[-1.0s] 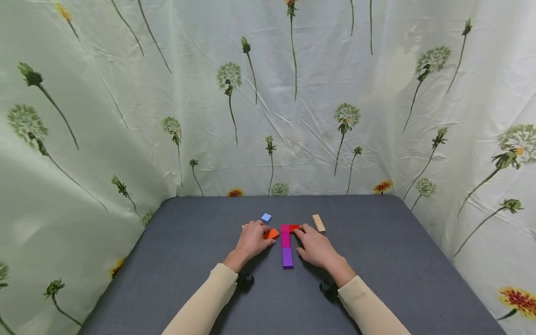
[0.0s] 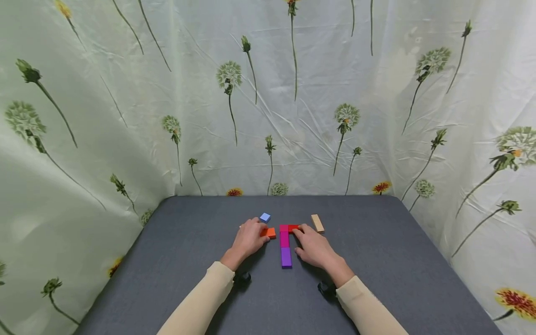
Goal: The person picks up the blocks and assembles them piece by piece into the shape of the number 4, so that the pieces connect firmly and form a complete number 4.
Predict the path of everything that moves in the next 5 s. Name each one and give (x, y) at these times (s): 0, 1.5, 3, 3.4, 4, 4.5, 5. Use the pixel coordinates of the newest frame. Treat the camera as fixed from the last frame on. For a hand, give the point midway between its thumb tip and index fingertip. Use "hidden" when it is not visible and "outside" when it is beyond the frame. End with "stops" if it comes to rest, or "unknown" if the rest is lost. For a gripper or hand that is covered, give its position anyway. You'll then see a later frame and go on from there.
left hand: (266, 237) (271, 232) (266, 226) (260, 220) stops

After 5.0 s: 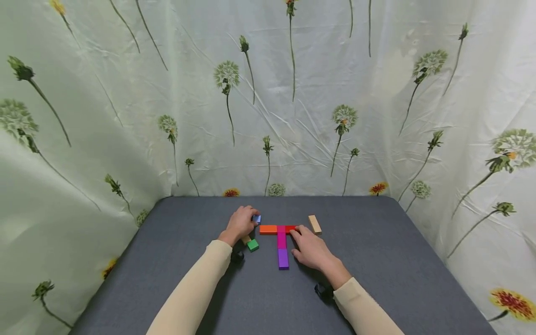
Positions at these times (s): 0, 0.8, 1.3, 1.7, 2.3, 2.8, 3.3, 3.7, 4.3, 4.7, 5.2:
left hand: (257, 221) (253, 223) (254, 229) (255, 231) (256, 232) (255, 232) (256, 232) (256, 232) (252, 228) (246, 228) (244, 233)

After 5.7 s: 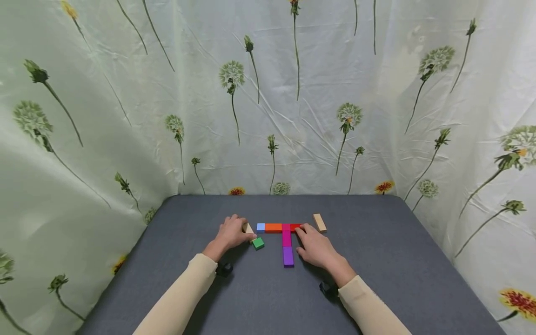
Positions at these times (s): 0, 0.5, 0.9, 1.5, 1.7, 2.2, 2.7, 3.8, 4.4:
plain wooden long block: (249, 231) (250, 230) (253, 230) (251, 229) (251, 225) (254, 215) (259, 211) (260, 214) (261, 215)
left hand: (249, 232) (250, 230) (252, 228) (249, 225) (249, 220) (250, 209) (254, 207) (257, 214) (258, 216)

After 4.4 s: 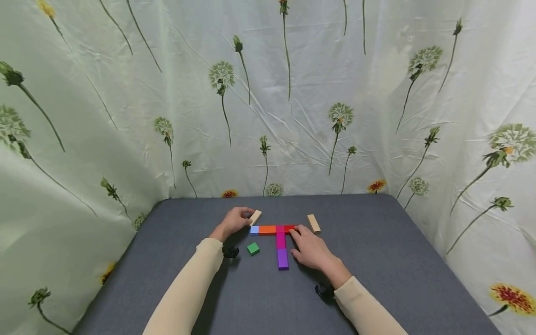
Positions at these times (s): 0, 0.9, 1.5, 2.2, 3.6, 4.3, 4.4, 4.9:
green square block: (253, 248) (253, 248) (253, 248) (253, 248) (254, 248) (253, 248) (254, 247) (257, 233)
left hand: (251, 218) (251, 218) (251, 217) (253, 240) (253, 250) (253, 247) (254, 246) (256, 231)

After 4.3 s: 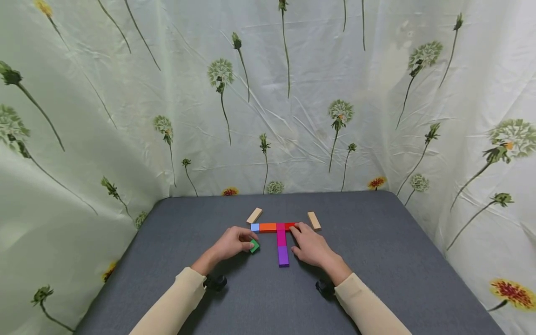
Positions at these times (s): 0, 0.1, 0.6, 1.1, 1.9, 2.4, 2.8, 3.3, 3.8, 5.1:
green square block: (254, 246) (254, 245) (258, 230) (260, 213) (260, 204) stops
left hand: (253, 245) (254, 244) (256, 229) (258, 212) (256, 202) (256, 202) (257, 202) (259, 204) (260, 205) (261, 212)

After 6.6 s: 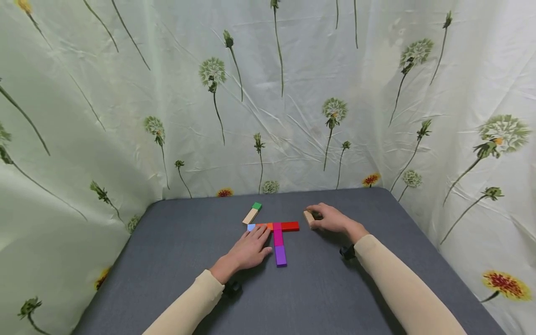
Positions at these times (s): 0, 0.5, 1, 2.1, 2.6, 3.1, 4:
plain wooden long block: (310, 219) (309, 219) (311, 218) (303, 212) (292, 211) (282, 209) (276, 213)
right hand: (306, 218) (306, 218) (307, 218) (299, 208) (288, 207) (278, 205) (272, 210)

